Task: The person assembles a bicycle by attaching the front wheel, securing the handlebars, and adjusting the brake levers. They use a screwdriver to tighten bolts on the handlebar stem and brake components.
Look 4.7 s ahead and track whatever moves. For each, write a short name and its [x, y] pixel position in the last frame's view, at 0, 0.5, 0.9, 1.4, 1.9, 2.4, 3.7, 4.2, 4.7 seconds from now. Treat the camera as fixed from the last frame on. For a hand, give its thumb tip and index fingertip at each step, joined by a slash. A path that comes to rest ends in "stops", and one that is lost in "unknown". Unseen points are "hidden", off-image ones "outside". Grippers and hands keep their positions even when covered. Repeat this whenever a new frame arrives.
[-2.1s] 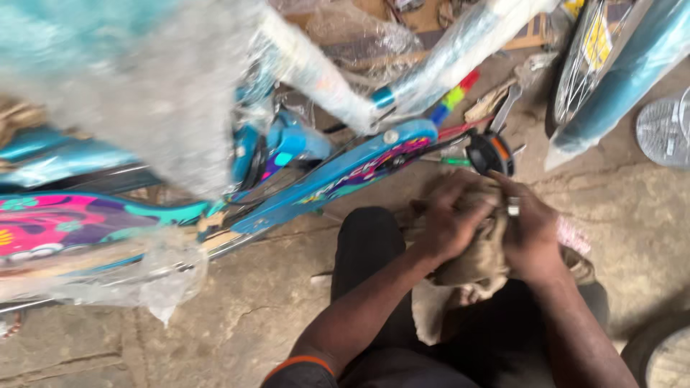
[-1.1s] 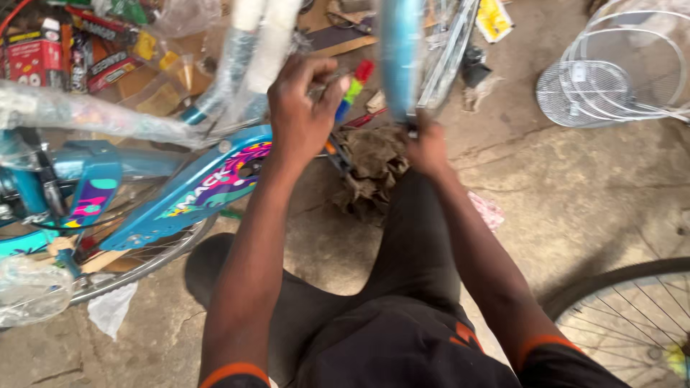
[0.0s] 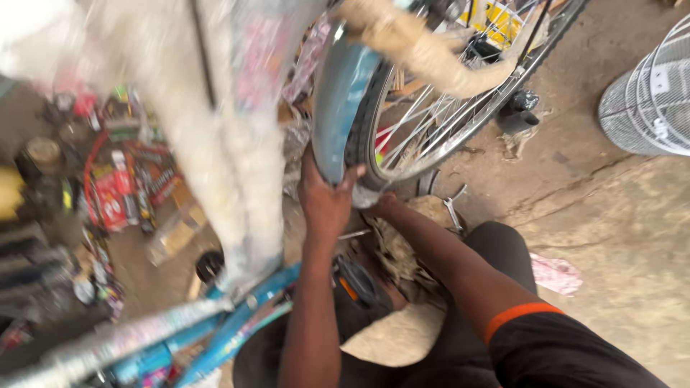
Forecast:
red, green and blue hub brush: [406, 215] [440, 245] [603, 175] [623, 145] [577, 187] [581, 178] outside [597, 31] [563, 43]
bicycle front wheel with blue mudguard: [442, 70] [458, 69] [495, 58] [517, 42] [468, 68] [463, 62] [529, 60] [499, 71] [508, 61]
left hand: [361, 168]/[317, 138] [392, 175]/[347, 162] [377, 112]/[333, 77] [340, 72]/[314, 59] [334, 104]/[307, 88] [339, 124]/[324, 132] [487, 117]/[489, 104] [461, 125]/[468, 111] [468, 107]/[477, 93]
right hand: [362, 194]/[360, 181] [433, 259]/[426, 240] [541, 189]/[541, 179] [569, 117]/[583, 102] [544, 188]/[551, 186] [578, 208]/[601, 186] [677, 19]/[683, 20] [587, 45]/[590, 38] [554, 50]/[561, 47]

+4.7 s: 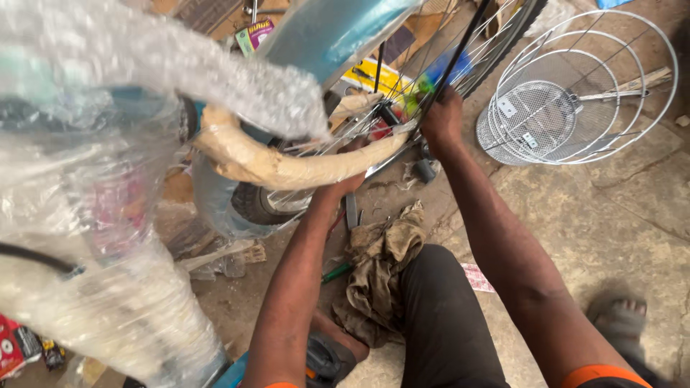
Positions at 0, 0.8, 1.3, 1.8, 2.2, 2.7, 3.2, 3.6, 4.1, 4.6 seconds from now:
red, green and blue hub brush: [418, 97] [387, 111] [377, 112] [384, 103] [377, 104] [363, 108] [363, 111] [364, 114] [366, 121] [371, 116]
bicycle front wheel with blue mudguard: [386, 111] [369, 111] stops
left hand: [368, 157]/[371, 142] [366, 160]/[371, 144] [370, 154]/[373, 134] [369, 155]/[372, 130] [368, 153]/[371, 127] [369, 154]/[374, 124] [377, 153]/[385, 126] [380, 154]/[384, 124] [385, 158]/[385, 131] [386, 167]/[385, 142]
right hand: [420, 95]/[425, 91] [410, 103]/[402, 93] [402, 108]/[392, 99] [400, 108]/[392, 101] [399, 107]/[393, 104] [392, 104]/[391, 102] [393, 106]/[393, 105] [394, 106]/[388, 104] [411, 112]/[392, 110] [418, 101]/[412, 104]

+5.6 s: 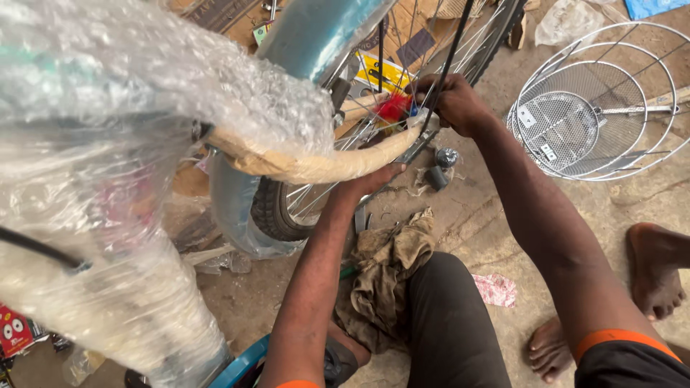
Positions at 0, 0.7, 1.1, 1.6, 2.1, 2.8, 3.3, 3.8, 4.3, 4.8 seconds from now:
black and silver bicycle bell: [446, 157] [457, 183] [462, 198] [314, 277] [336, 310] [316, 302] [327, 273] [383, 264] [418, 259] [421, 244]
small clear plastic wrapper: hidden hidden [462, 184] [325, 212] [357, 243] [344, 226] [356, 199] [408, 202] [439, 206] [437, 211]
left hand: [404, 167]/[397, 147] [365, 226]/[353, 193] [331, 272]/[311, 229] [288, 255]/[298, 229] [311, 288]/[320, 240] [293, 265]/[312, 252] [306, 241]/[305, 232] [355, 237]/[338, 218] [395, 242]/[352, 216] [402, 235]/[399, 215]
right hand: [416, 92]/[409, 89] [428, 186]/[428, 163] [441, 187]/[454, 175] [339, 243]/[334, 222] [343, 253]/[340, 246] [426, 214]/[411, 224] [428, 217]/[410, 219] [419, 238]/[403, 218] [418, 179]/[387, 202] [394, 189]/[364, 207]

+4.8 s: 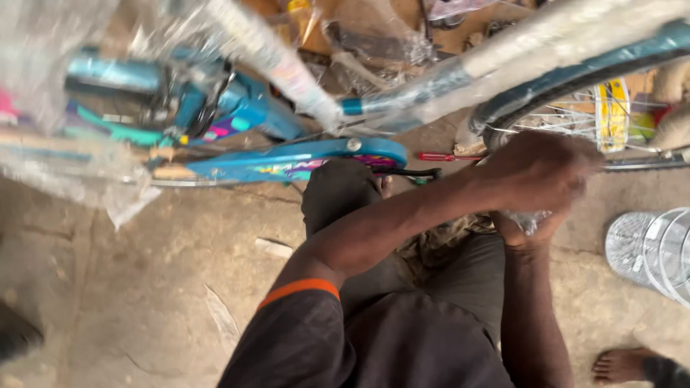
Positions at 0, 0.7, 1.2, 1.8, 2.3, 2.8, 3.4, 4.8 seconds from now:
black and silver bicycle bell: [528, 216] [410, 254] hidden hidden hidden hidden hidden hidden
small clear plastic wrapper: [528, 220] [372, 212] stops
thin brake cable: hidden hidden hidden [213, 111] [193, 129] [177, 144] [115, 114] [175, 103]
left hand: [581, 189]/[595, 180] [271, 83]/[237, 69] [302, 137]/[309, 111] [227, 151]/[210, 145] [80, 75]/[48, 65] [89, 66]/[39, 51] [36, 68]/outside [139, 76]/[139, 61]
right hand: [559, 173]/[520, 159] [400, 235]/[395, 242] [376, 211]/[375, 200] [206, 128]/[204, 124] [205, 111]/[199, 111] [219, 149]/[217, 139] [145, 81]/[144, 70] [207, 125]/[208, 118]

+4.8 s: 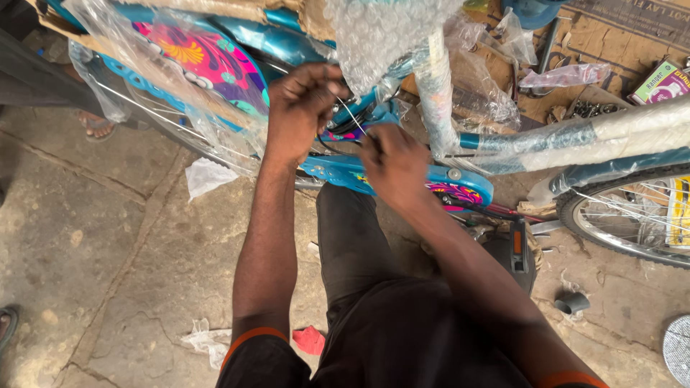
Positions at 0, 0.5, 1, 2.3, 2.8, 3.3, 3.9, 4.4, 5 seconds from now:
red screwdriver: [498, 212] [498, 212] [498, 212] [498, 212] [498, 212] [498, 212] [498, 212] [498, 212] [508, 243]
thin brake cable: [350, 116] [338, 104] [339, 103] [346, 99] [343, 94] [341, 90] hidden hidden hidden
left hand: [333, 87]/[338, 76] [329, 111]/[333, 99] [334, 105]/[334, 96] [339, 103]/[339, 92] [332, 98]/[321, 87] [324, 93]/[334, 91] [435, 187]/[431, 181] [426, 288]/[431, 280] [439, 285]/[449, 267]
right hand: [365, 140]/[373, 135] [367, 99]/[371, 101] [381, 111]/[352, 92] [369, 97]/[345, 76] [348, 106]/[348, 93] [373, 95]/[344, 81] [583, 277]/[582, 268] [497, 239]/[498, 234] [479, 223]/[487, 231]

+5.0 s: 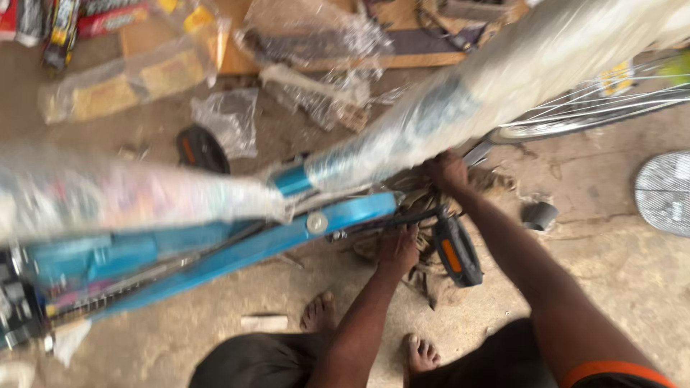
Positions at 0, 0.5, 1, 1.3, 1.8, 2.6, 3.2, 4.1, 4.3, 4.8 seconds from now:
black and silver bicycle bell: [404, 280] [398, 295] [256, 357] hidden hidden hidden hidden hidden hidden hidden
red screwdriver: [459, 211] [477, 232] hidden hidden hidden hidden hidden hidden hidden hidden
left hand: [412, 251]/[412, 226] [414, 276]/[408, 280] [193, 282]/[287, 274] unknown
right hand: [419, 163]/[432, 165] [465, 219]/[461, 226] outside unknown

